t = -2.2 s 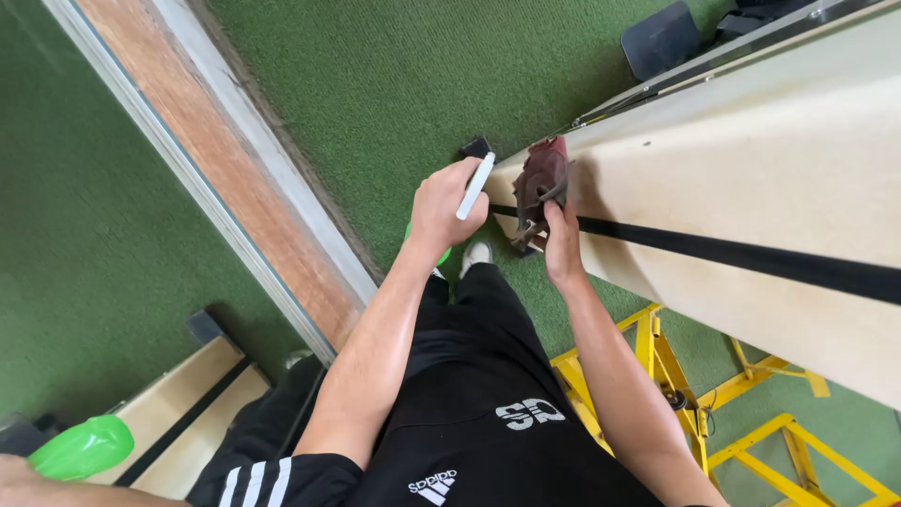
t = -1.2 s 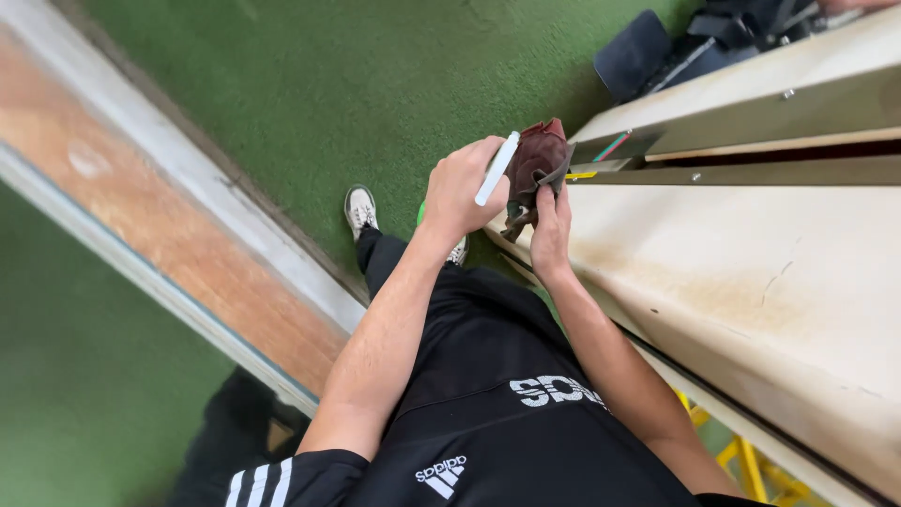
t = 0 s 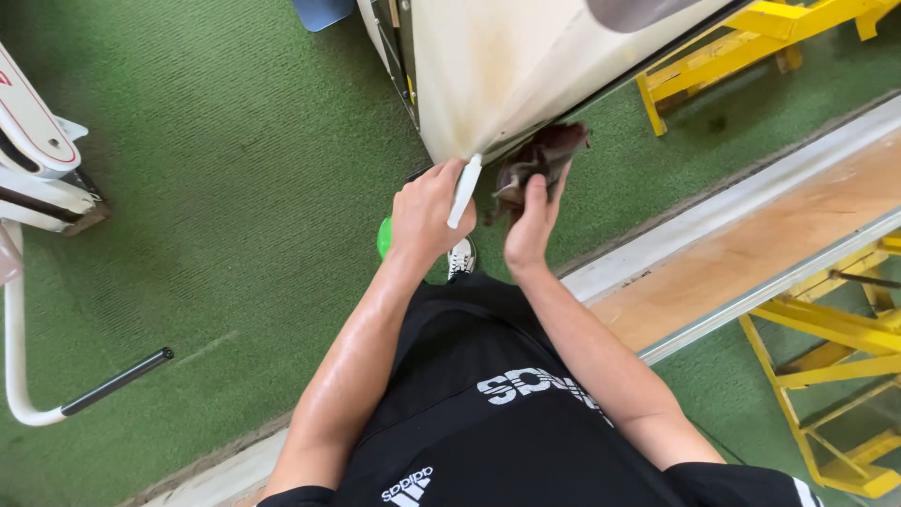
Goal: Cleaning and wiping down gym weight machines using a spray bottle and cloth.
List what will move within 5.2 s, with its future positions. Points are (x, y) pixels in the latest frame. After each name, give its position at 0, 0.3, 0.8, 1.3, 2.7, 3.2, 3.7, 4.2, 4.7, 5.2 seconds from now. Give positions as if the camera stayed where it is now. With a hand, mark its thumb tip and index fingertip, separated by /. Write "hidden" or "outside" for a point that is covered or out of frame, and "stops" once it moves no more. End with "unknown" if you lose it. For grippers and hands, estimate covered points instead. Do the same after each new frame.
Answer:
green spray bottle with white nozzle: (460, 200) (464, 201) (433, 213) (413, 212) (433, 199) (434, 195) (431, 195) (426, 203) (396, 206) (346, 223)
maroon and blue cleaning cloth: (535, 163) (521, 143) (495, 156) (478, 159) (472, 164) (456, 180) (460, 174) (461, 175) (468, 190) (429, 158)
left hand: (462, 194)/(465, 169) (464, 198)/(471, 173) (436, 215)/(449, 191) (415, 212)/(431, 189) (439, 198)/(446, 187) (437, 195)/(446, 183) (434, 195)/(440, 182) (431, 204)/(438, 191) (400, 206)/(415, 184) (354, 227)/(367, 189)
right hand: (540, 177)/(546, 146) (494, 155)/(541, 129) (520, 153)/(538, 131) (484, 157)/(515, 139) (468, 174)/(484, 164) (464, 175)/(465, 173) (471, 176)/(475, 169) (467, 176)/(470, 167) (466, 197)/(479, 185) (414, 181)/(384, 155)

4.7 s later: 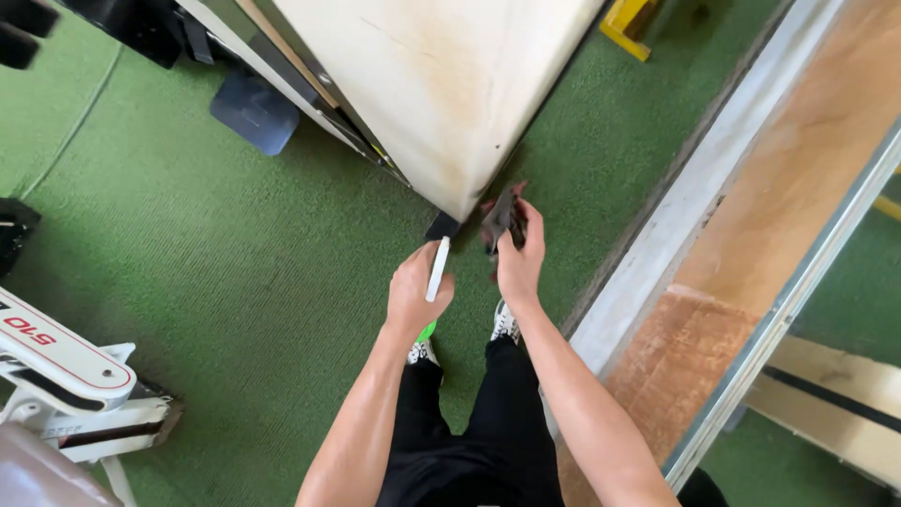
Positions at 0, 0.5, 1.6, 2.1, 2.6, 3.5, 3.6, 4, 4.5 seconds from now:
green spray bottle with white nozzle: (436, 276) (394, 327) (246, 242) (151, 187) (197, 210) (343, 274) (356, 276) (377, 262) (387, 257)
maroon and blue cleaning cloth: (501, 218) (450, 212) outside outside (368, 78) (373, 135) (398, 163) (404, 163) (434, 201)
left hand: (441, 274)/(444, 243) (404, 328)/(399, 279) (256, 230)/(220, 149) (167, 176)/(134, 83) (206, 202)/(191, 138) (345, 269)/(334, 239) (361, 273)/(348, 244) (380, 261)/(371, 236) (388, 255)/(384, 236)
right hand: (503, 227)/(509, 207) (446, 247)/(397, 237) (269, 12)/outside outside (376, 136)/(330, 73) (370, 168)/(346, 134) (400, 194)/(380, 166) (403, 185)/(382, 164) (438, 220)/(419, 203)

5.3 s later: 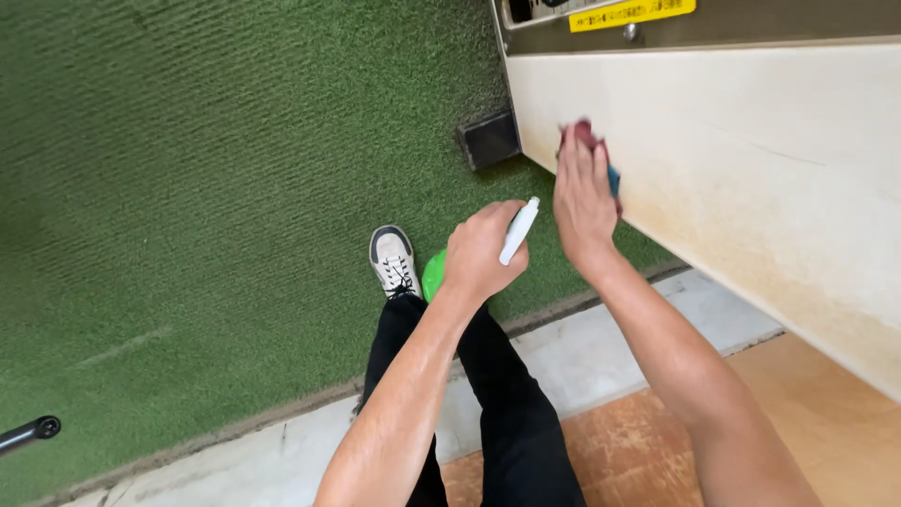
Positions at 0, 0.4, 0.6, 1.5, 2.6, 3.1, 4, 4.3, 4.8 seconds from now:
green spray bottle with white nozzle: (514, 237) (491, 214) (489, 215) (450, 201) (457, 219) (498, 285) hidden hidden hidden
maroon and blue cleaning cloth: (594, 159) (537, 120) (547, 159) (484, 136) (473, 160) (533, 217) hidden hidden hidden
left hand: (515, 239)/(523, 204) (493, 216)/(499, 183) (490, 219)/(496, 187) (452, 201)/(452, 186) (460, 219)/(460, 198) (504, 285)/(503, 250) unknown
right hand: (574, 181)/(570, 138) (521, 146)/(519, 112) (528, 184)/(528, 154) (481, 150)/(481, 121) (488, 182)/(472, 150) (543, 238)/(543, 202) unknown

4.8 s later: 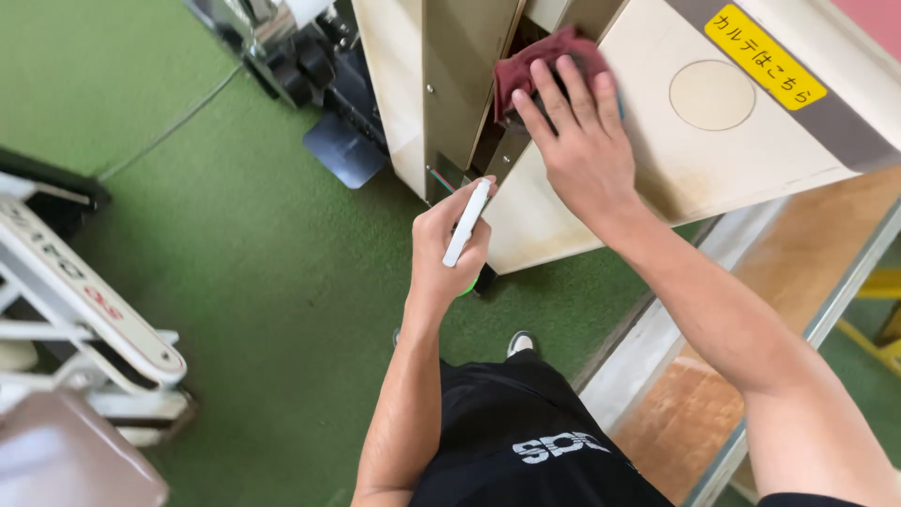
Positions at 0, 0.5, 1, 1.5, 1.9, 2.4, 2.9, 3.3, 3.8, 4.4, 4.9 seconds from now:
green spray bottle with white nozzle: (465, 230) (437, 182) (451, 146) (440, 130) (393, 115) (321, 91) (297, 73) (293, 27) (294, 49) (287, 32) outside
maroon and blue cleaning cloth: (549, 82) outside outside outside outside outside outside outside outside outside outside
left hand: (473, 223)/(487, 178) (444, 179)/(469, 137) (463, 141)/(472, 90) (450, 120)/(442, 72) (403, 109)/(394, 56) (335, 84)/(334, 32) (308, 67)/(309, 27) (297, 6)/outside (298, 30)/(280, 3) (293, 10)/outside outside
right hand: (558, 129)/(525, 87) (624, 9)/outside (613, 32)/outside (448, 9)/outside outside outside (423, 38)/outside outside outside outside outside

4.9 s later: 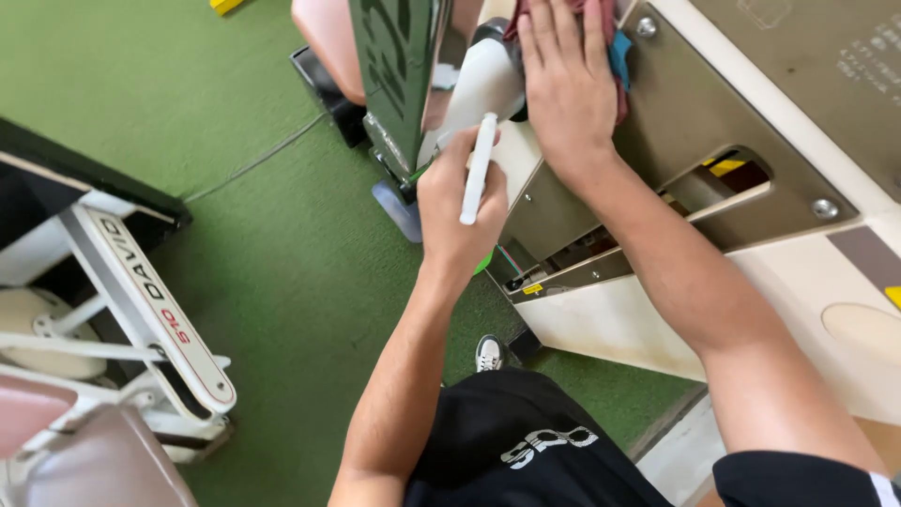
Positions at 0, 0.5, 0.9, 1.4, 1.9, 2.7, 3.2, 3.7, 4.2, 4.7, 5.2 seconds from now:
green spray bottle with white nozzle: (477, 177) (440, 227) (452, 258) (457, 283) (477, 288) (447, 285) (437, 284) stops
maroon and blue cleaning cloth: (591, 35) (570, 107) (557, 149) (608, 164) (529, 208) (505, 152) (485, 205) (475, 192) (472, 209) (478, 236) (467, 238)
left hand: (487, 163)/(488, 129) (452, 211)/(455, 184) (462, 250)/(458, 218) (467, 278)/(470, 250) (481, 282)/(480, 258) (449, 277)/(442, 258) (439, 280)/(432, 264) (437, 280)/(432, 263) (441, 281)/(437, 267) stops

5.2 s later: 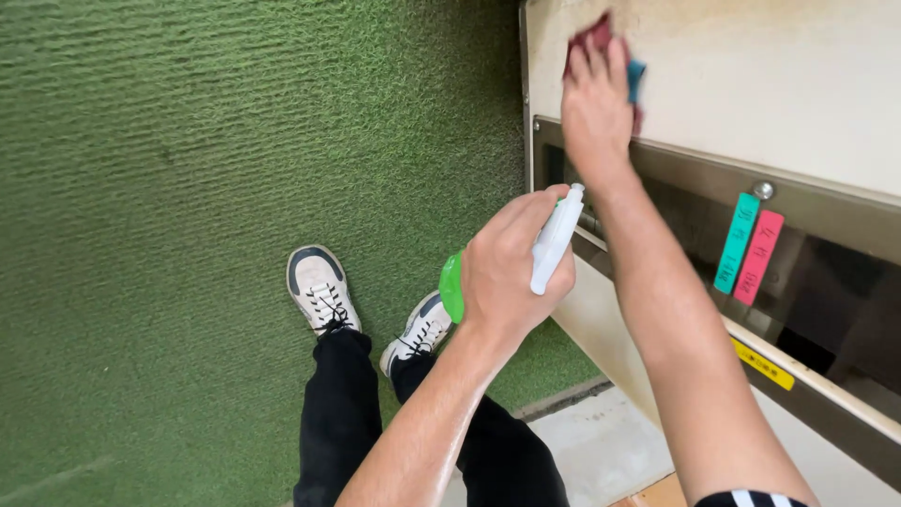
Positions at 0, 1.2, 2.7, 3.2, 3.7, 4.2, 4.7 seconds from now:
green spray bottle with white nozzle: (550, 245) (526, 194) hidden hidden hidden hidden hidden
maroon and blue cleaning cloth: (605, 68) (555, 62) hidden hidden hidden hidden hidden
left hand: (558, 233)/(566, 190) (529, 195)/(532, 151) unknown
right hand: (585, 91)/(587, 70) (530, 78)/(529, 50) unknown

